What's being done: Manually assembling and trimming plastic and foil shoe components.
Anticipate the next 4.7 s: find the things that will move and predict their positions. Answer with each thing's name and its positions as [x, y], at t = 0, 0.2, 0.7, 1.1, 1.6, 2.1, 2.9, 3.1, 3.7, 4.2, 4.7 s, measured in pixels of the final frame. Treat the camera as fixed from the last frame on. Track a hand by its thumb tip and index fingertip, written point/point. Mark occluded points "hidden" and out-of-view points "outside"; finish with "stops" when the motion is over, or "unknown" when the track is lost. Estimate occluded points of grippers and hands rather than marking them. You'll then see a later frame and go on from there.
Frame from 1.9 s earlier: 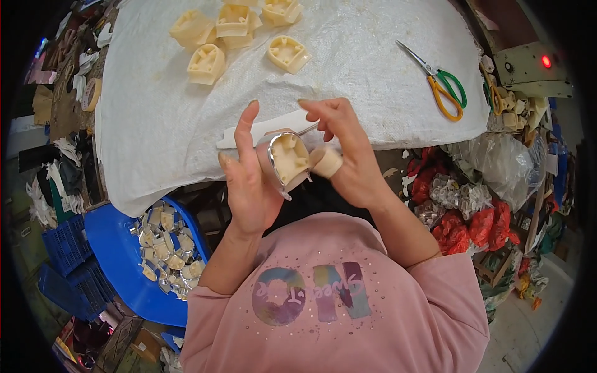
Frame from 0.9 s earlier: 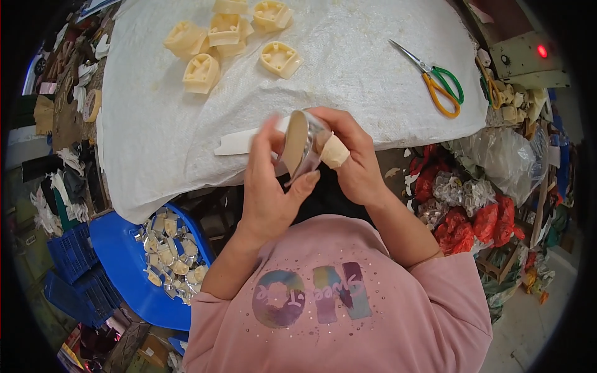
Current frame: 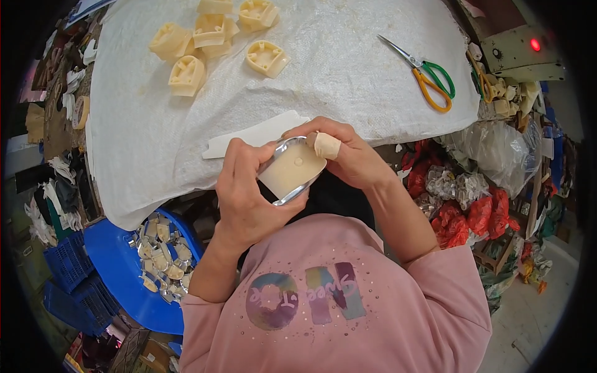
foil-wrapped cream plastic heel: [291, 171] [293, 164] [279, 151] [282, 151] [301, 156] [299, 168] [293, 173] [294, 175] [284, 164] [284, 171] [306, 164]
left hand: [295, 177]/[274, 148] [298, 169]/[277, 148] [288, 159]/[274, 132] [294, 167]/[272, 128] [280, 177]/[269, 158] [285, 178]/[284, 179] [270, 180]/[278, 183] [272, 180]/[281, 185] [268, 172]/[270, 175] [264, 179]/[257, 181] [295, 174]/[295, 157]
right hand: [304, 135]/[288, 147] [303, 134]/[288, 131] [290, 148]/[285, 112] [308, 144]/[294, 106] [305, 120]/[287, 125] [293, 135]/[281, 146] [320, 184]/[306, 165] [319, 187]/[308, 173] [310, 156]/[292, 141] [303, 173]/[284, 151] [320, 164]/[301, 124]

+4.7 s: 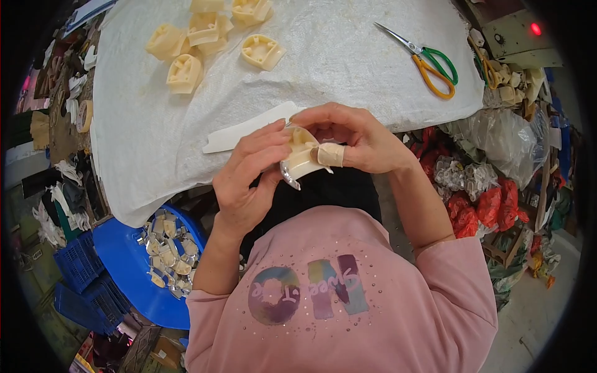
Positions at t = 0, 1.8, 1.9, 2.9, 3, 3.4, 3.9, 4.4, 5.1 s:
foil-wrapped cream plastic heel: [301, 156] [320, 106] [321, 105] [243, 141] [184, 187] hidden hidden hidden hidden
green and orange scissors: [423, 60] [387, 69] [394, 70] [419, 43] [421, 42] [414, 51] stops
white-backed silver foil strip: [249, 129] [249, 129] [249, 129] [249, 129] [249, 129] [249, 129] [249, 129] [227, 138] [247, 130]
left hand: [292, 166]/[289, 149] [313, 126]/[319, 111] [313, 125]/[319, 111] [261, 162]/[232, 152] [202, 190]/[170, 192] [163, 242]/[144, 241] [179, 209]/[166, 199] [210, 181]/[208, 170] [252, 163]/[252, 147]
right hand: [316, 155]/[295, 116] [386, 66]/[382, 41] [394, 67]/[390, 42] [427, 55]/[427, 34] [440, 53]/[438, 33] [283, 361]/[258, 341] [277, 189]/[246, 169] [255, 135]/[253, 133] [285, 85]/[279, 81]

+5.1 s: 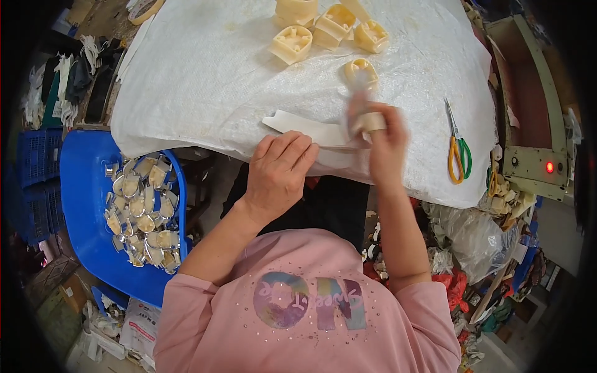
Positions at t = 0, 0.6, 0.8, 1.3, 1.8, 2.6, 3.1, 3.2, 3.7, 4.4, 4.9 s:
cream plastic heel: [361, 74] [361, 74] [358, 74] [410, 91] [353, 170] [352, 156] [335, 159] [334, 161] [340, 162] [335, 179] [343, 180]
white-backed silver foil strip: [317, 131] [305, 124] [296, 116] [300, 120] [306, 137] [306, 143] [315, 156] [316, 159] [326, 159] [318, 196] [333, 176]
left hand: [299, 161]/[312, 147] [294, 118]/[320, 110] [275, 110]/[296, 97] [275, 116]/[306, 104] [303, 136]/[338, 125] [313, 149]/[331, 125] [306, 163]/[310, 152] [311, 164]/[316, 153] [327, 181]/[327, 152] [330, 177]/[341, 167] [325, 188]/[327, 176]
right hand: [369, 116]/[365, 110] [375, 132]/[366, 108] [384, 97]/[363, 74] [412, 103]/[422, 82] [361, 171]/[376, 164] [348, 162]/[373, 146] [349, 182]/[346, 169] [348, 183]/[346, 173] [343, 182]/[341, 172] [337, 200]/[341, 190] [349, 190]/[347, 178]

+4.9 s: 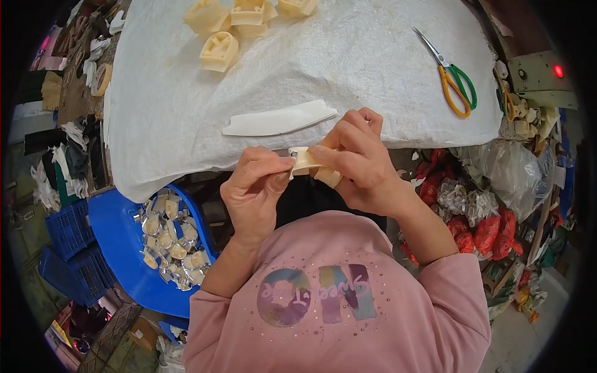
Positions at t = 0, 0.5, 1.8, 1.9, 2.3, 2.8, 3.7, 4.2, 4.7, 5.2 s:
cream plastic heel: [307, 161] [314, 175] [390, 152] [400, 157] [396, 178] [368, 192] [362, 179] [350, 193] [353, 188] [357, 194]
white-backed silver foil strip: [294, 161] [303, 171] hidden hidden hidden hidden hidden [359, 173] [356, 170] [364, 173]
left hand: [290, 176]/[289, 164] [308, 168]/[299, 168] [362, 136]/[364, 128] [375, 140]/[378, 132] [373, 169]/[374, 161] [345, 191]/[348, 199] [327, 185]/[338, 193] [338, 210]/[344, 217] [344, 204]/[349, 211] [340, 201]/[346, 209]
right hand: [326, 167]/[310, 158] [332, 182]/[313, 169] [398, 181]/[401, 191] [403, 187]/[407, 196] [395, 202]/[404, 214] [367, 213]/[373, 221] [369, 231]/[390, 213] [396, 179]/[378, 170] [384, 186]/[370, 171] [370, 196]/[358, 150]

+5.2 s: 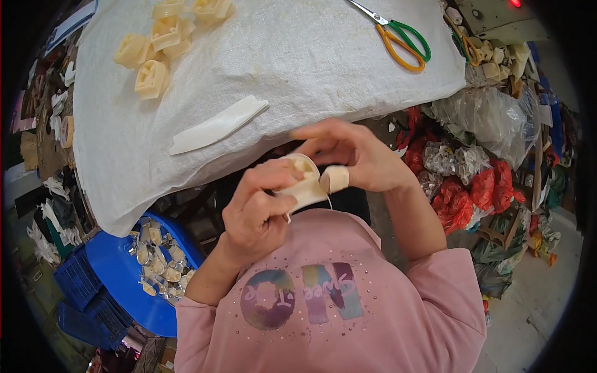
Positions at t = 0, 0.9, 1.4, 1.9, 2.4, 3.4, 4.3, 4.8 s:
cream plastic heel: [301, 183] [296, 164] [303, 176] [298, 174] [351, 160] [396, 201] [350, 219] [365, 223]
white-backed silver foil strip: [304, 159] [283, 157] [283, 167] hidden hidden hidden hidden hidden
left hand: [289, 194]/[289, 202] [286, 173]/[280, 166] [300, 172]/[293, 159] [281, 162]/[278, 161] [334, 158]/[319, 155] [399, 195]/[391, 137] [346, 200]/[348, 150] [365, 214]/[363, 158]
right hand: [316, 181]/[294, 136] [306, 154]/[297, 145] [302, 155]/[307, 151] [300, 168]/[305, 148] [377, 164]/[385, 116] [391, 220]/[431, 182] [350, 238]/[388, 211] [367, 234]/[402, 214]

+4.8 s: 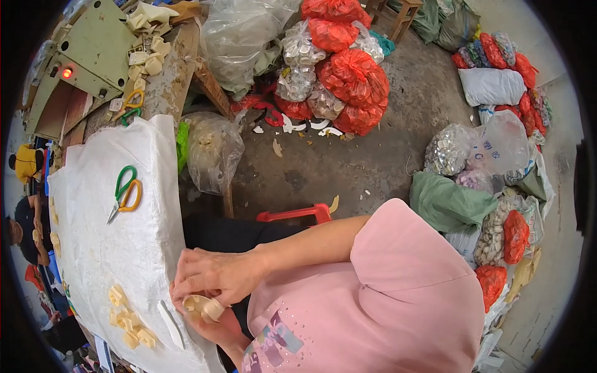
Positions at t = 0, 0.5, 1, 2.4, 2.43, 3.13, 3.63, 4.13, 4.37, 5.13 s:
cream plastic heel: [199, 307] [221, 304] [199, 304] [207, 326] [205, 324] [191, 322] [184, 315] [182, 310] [183, 316] [198, 311]
white-backed silver foil strip: hidden hidden [187, 302] hidden hidden [181, 317] [182, 316] [181, 310] [184, 314] [209, 318]
left hand: [178, 316]/[173, 281] [194, 315]/[192, 276] [187, 313]/[173, 294] [186, 344]/[170, 308] [185, 342]/[169, 309] [180, 337]/[172, 313] [193, 333]/[168, 315] [190, 320]/[170, 305] [193, 317]/[174, 308] [208, 307]/[181, 314]
right hand: [206, 308]/[177, 299] [207, 302]/[204, 301] [203, 295]/[186, 290] [193, 324]/[191, 320] [191, 322]/[188, 319] [197, 319]/[175, 310] [197, 320]/[178, 303] [187, 314]/[171, 299] [185, 316]/[171, 304] [182, 300]/[186, 298]

